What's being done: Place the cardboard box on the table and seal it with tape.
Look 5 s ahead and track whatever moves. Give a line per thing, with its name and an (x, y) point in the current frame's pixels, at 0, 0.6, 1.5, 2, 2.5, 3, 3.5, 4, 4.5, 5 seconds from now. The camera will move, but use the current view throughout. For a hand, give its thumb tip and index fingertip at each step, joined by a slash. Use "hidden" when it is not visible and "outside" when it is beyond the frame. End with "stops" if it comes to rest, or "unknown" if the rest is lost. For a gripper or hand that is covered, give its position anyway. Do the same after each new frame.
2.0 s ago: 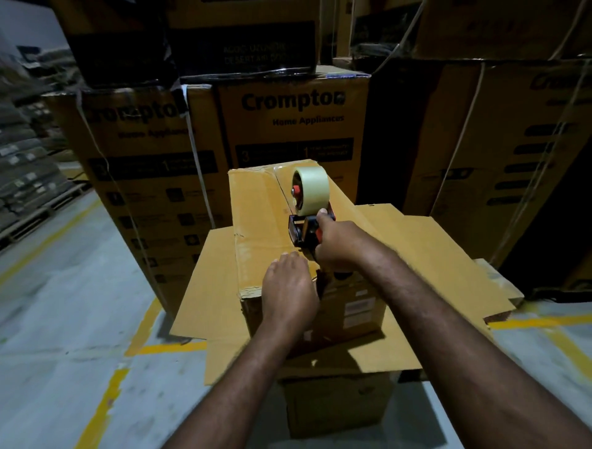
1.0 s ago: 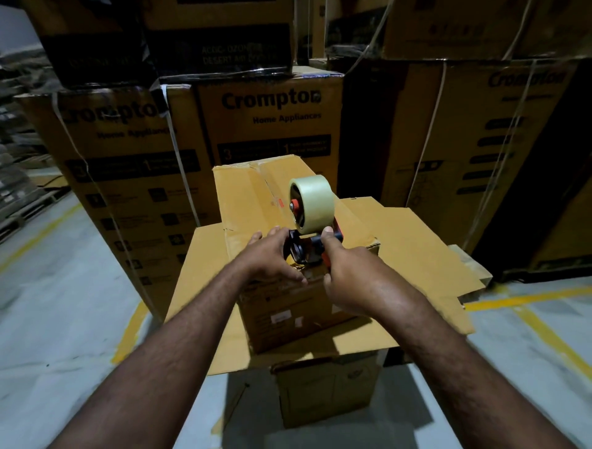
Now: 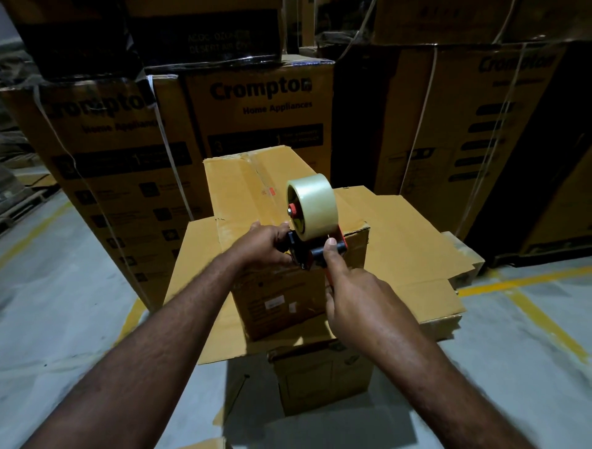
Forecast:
red and black tape dispenser: (314, 239) (328, 269) (323, 276) (311, 270) (322, 277) (340, 226) (332, 184) (323, 176) (325, 166) (317, 157)
boAt cardboard box: (281, 233) (281, 233) (281, 233) (281, 233) (281, 233) (267, 232) (278, 236) (275, 232) (288, 227) (288, 227)
left hand: (292, 259)/(295, 239) (285, 259)/(307, 245) (296, 262)/(301, 240) (291, 252)/(289, 227) (307, 251)/(301, 235) (303, 247)/(296, 238) (270, 281)/(278, 260) (288, 232)/(286, 215) (302, 180)/(301, 170) (307, 155)/(303, 146)
right hand: (327, 287)/(333, 224) (343, 326)/(351, 259) (327, 321)/(341, 268) (324, 317)/(331, 263) (317, 318)/(337, 272) (348, 256)/(350, 219) (339, 211)/(344, 184) (320, 193)/(330, 177) (322, 186)/(333, 168) (305, 170)/(331, 165)

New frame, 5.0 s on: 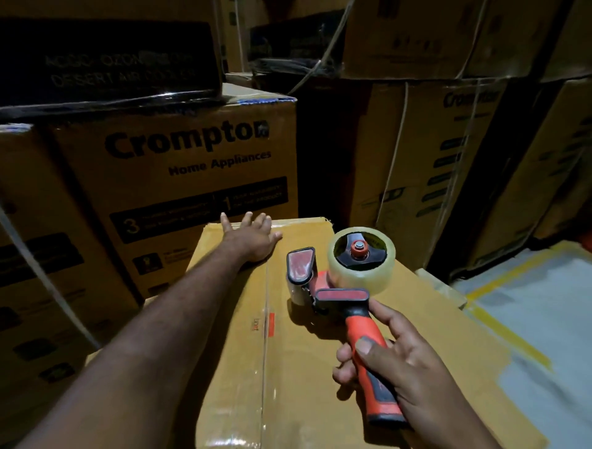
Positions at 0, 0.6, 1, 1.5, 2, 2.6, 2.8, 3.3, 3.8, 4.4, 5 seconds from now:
red and black tape dispenser: (350, 296) (332, 296) (331, 300) (314, 324) (252, 376) (255, 337) (224, 347) (139, 412) (138, 409) (126, 380) (120, 409)
boAt cardboard box: (282, 356) (282, 356) (282, 356) (262, 398) (289, 351) (310, 350) stops
left hand: (280, 231)/(268, 214) (273, 224)/(270, 220) (193, 333)/(191, 295) outside (111, 379)/(117, 364) (152, 279)/(202, 328) (130, 268)/(192, 320) (117, 336)/(131, 343) (67, 361)/(86, 353) (70, 322)/(71, 323) (101, 339)/(102, 346)
right hand: (355, 359)/(366, 292) (329, 350)/(349, 291) (332, 345)/(346, 290) (314, 372)/(325, 313) (255, 448)/(266, 358) (255, 409)/(274, 326) (225, 424)/(251, 340) outside/(172, 419) outside/(177, 399) outside/(158, 351) outside/(157, 377)

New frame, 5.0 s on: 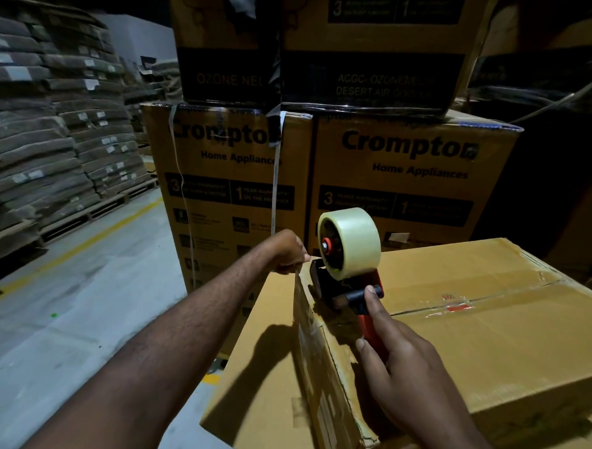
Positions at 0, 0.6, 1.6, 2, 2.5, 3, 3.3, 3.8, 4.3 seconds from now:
red and black tape dispenser: (350, 280) (345, 287) (382, 350) (392, 373) outside outside outside outside outside
boAt cardboard box: (449, 347) (449, 347) (458, 364) (469, 376) (472, 375) (487, 397) (467, 391) stops
left hand: (308, 255)/(306, 260) (313, 257)/(320, 265) (324, 283)/(332, 272) (321, 297)/(346, 298) (355, 327)/(347, 305) (361, 352)/(337, 317) (357, 355)/(355, 329) (390, 394)/(402, 382) (391, 443)/(422, 445)
right hand: (353, 338)/(377, 274) (347, 333)/(362, 271) (395, 417)/(403, 326) outside/(414, 351) outside/(481, 442) outside outside outside outside

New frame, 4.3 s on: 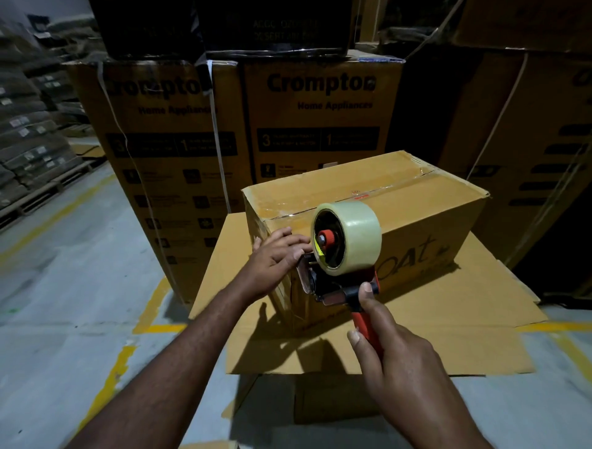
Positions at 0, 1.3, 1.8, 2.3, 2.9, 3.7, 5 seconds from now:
red and black tape dispenser: (344, 280) (314, 285) (370, 248) (341, 227) (322, 223) (436, 176) (466, 148)
boAt cardboard box: (361, 231) (361, 231) (361, 231) (361, 231) (350, 235) (331, 228) (331, 228)
left hand: (301, 247)/(318, 245) (290, 269)/(301, 247) (302, 252)/(305, 244) (298, 264)/(301, 241) (261, 254)/(238, 221) (382, 160)/(403, 190) (422, 146)/(419, 146)
right hand: (348, 329)/(367, 270) (304, 331)/(328, 275) (383, 280)/(389, 234) (349, 262)/(363, 213) (327, 257)/(343, 211) (430, 219)/(458, 169) (469, 177)/(486, 141)

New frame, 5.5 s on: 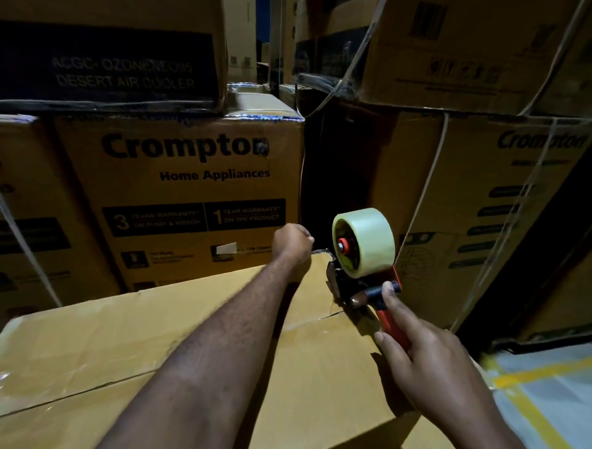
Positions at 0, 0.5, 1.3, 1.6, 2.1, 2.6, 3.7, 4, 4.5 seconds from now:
red and black tape dispenser: (364, 280) (365, 281) (359, 272) (355, 270) (378, 285) (409, 326) (487, 416) outside outside
left hand: (313, 239)/(313, 240) (325, 249)/(321, 252) (320, 247)/(315, 251) (321, 241)/(316, 236) (339, 255)/(329, 262) (374, 291)/(370, 280) (413, 349)/(414, 358) (410, 358)/(409, 363) (436, 407)/(457, 394)
right hand: (373, 328)/(395, 270) (372, 328)/(393, 270) (365, 317)/(385, 261) (365, 314)/(381, 259) (396, 327)/(400, 269) (431, 379)/(435, 306) outside/(534, 426) outside outside

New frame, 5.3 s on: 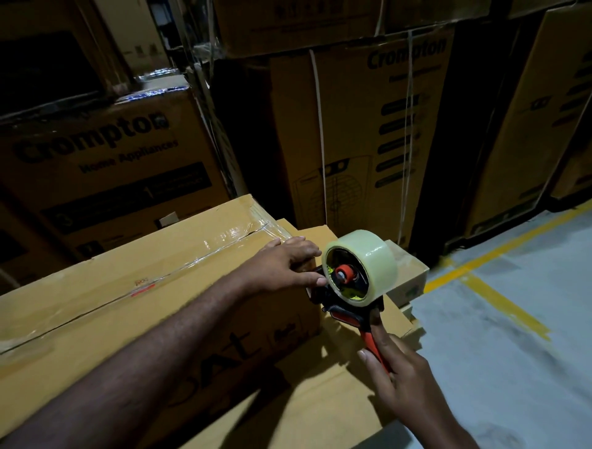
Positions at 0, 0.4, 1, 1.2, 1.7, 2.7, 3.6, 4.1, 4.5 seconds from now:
red and black tape dispenser: (356, 301) (349, 299) (338, 295) (338, 292) (323, 309) (297, 294) (258, 275) stops
boAt cardboard box: (157, 319) (157, 319) (157, 319) (157, 319) (157, 319) (86, 348) (72, 351) stops
left hand: (325, 279)/(322, 249) (316, 269)/(319, 250) (305, 267)/(312, 250) (306, 271)/(314, 245) (298, 276)/(306, 252) (223, 326)/(238, 305) (201, 283)/(205, 244) (216, 239)/(215, 216) (216, 222)/(222, 220)
right hand: (362, 353)/(371, 307) (354, 349)/(357, 316) (344, 349)/(352, 300) (357, 349)/(355, 296) (332, 363)/(348, 318) (303, 307)/(302, 293) (201, 286)/(198, 283) (219, 285)/(220, 294) (219, 273)/(225, 280)

